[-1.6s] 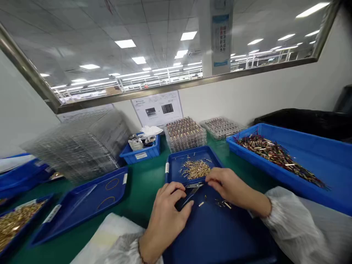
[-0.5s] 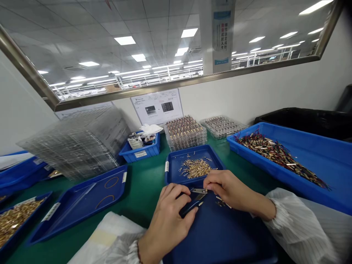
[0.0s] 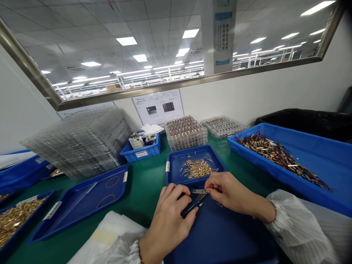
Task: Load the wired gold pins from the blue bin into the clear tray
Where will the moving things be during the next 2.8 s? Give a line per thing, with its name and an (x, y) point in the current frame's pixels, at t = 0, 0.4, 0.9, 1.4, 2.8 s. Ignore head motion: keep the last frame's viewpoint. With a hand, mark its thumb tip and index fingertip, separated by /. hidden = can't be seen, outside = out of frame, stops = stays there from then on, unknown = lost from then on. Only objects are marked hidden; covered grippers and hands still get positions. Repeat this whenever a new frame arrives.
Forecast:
right hand: (211, 190)/(209, 195) (214, 191)/(213, 196) (217, 195)/(214, 199) (212, 196)/(213, 200) (213, 188)/(200, 187)

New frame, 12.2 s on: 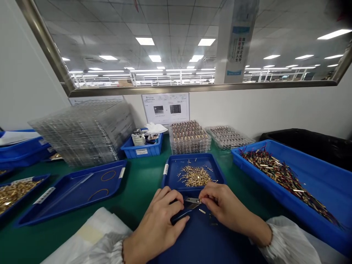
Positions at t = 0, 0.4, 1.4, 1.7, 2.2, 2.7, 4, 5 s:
blue-handled cutting pliers: (188, 205) (189, 207) (189, 210) (183, 199) (181, 195) (183, 198) (187, 203) (187, 205)
small gold pin: (200, 201) (200, 202) (203, 205) (202, 178) hidden hidden hidden hidden
small gold pin: hidden hidden hidden hidden hidden (197, 196) (201, 194) (204, 177)
left hand: (186, 216)/(186, 216) (187, 217)/(186, 216) (188, 221)/(188, 222) (182, 207)/(182, 208) (178, 204)/(179, 204) (181, 207)/(180, 207) (186, 214)/(186, 214) (186, 214)/(186, 214)
right hand: (206, 198)/(201, 205) (206, 201)/(202, 206) (208, 206)/(206, 209) (208, 189)/(199, 187) (196, 204)/(197, 206) (204, 195)/(199, 201) (205, 194)/(204, 199) (208, 188)/(203, 187)

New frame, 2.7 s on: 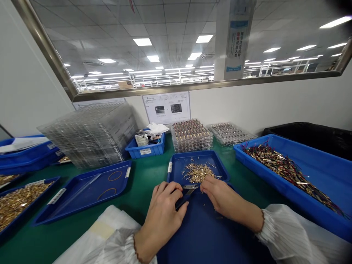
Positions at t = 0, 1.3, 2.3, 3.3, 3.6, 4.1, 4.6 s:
blue-handled cutting pliers: (188, 193) (192, 198) (191, 200) (194, 203) (193, 201) (193, 201) (194, 197)
small gold pin: (201, 191) (205, 189) (207, 172) hidden hidden hidden hidden
left hand: (186, 202)/(185, 202) (191, 207)/(192, 207) (191, 208)/(191, 208) (194, 212)/(194, 212) (191, 210)/(192, 211) (191, 210)/(192, 209) (192, 208)/(193, 207)
right hand: (207, 190)/(204, 195) (209, 189)/(208, 193) (211, 183)/(207, 182) (212, 194)/(199, 189) (210, 193)/(203, 194) (210, 194)/(205, 198) (212, 189)/(211, 195)

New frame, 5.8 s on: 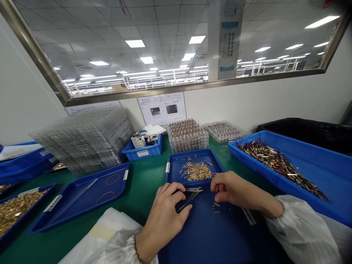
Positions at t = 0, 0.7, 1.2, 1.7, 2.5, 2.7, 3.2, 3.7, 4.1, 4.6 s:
blue-handled cutting pliers: (190, 196) (191, 197) (193, 199) (193, 200) (193, 195) (193, 199) (196, 204) (191, 197) (190, 197) (194, 199)
small gold pin: hidden (205, 189) (204, 192) (204, 193) (205, 187) (206, 192) (207, 199) hidden hidden hidden
left hand: (189, 205)/(188, 205) (188, 206)/(188, 205) (192, 210)/(191, 209) (191, 208)/(191, 209) (192, 206)/(191, 205) (193, 209)/(192, 208) (194, 213)/(194, 214) (188, 204)/(187, 205) (186, 207)/(187, 208) (190, 209)/(190, 210)
right hand: (217, 198)/(213, 193) (212, 188)/(209, 193) (209, 189)/(208, 195) (208, 193)/(206, 197) (209, 187)/(209, 191) (211, 191)/(209, 194) (212, 199)/(214, 202) (215, 193)/(214, 197) (215, 192)/(213, 196) (208, 188)/(206, 193)

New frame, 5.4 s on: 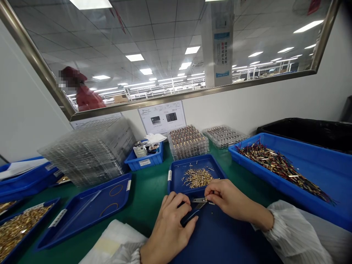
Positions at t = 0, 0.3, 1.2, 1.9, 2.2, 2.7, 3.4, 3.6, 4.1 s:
small gold pin: (206, 199) (205, 199) (210, 204) (210, 185) hidden hidden hidden hidden hidden
small gold pin: hidden hidden hidden (212, 203) (209, 202) (208, 201) (208, 200) (207, 196) (209, 205)
right hand: (210, 196)/(207, 202) (211, 197)/(208, 203) (216, 204)/(215, 207) (213, 189)/(210, 192) (215, 201)/(212, 207) (213, 197)/(203, 200) (214, 198)/(209, 204) (213, 195)/(211, 200) (215, 204)/(214, 208)

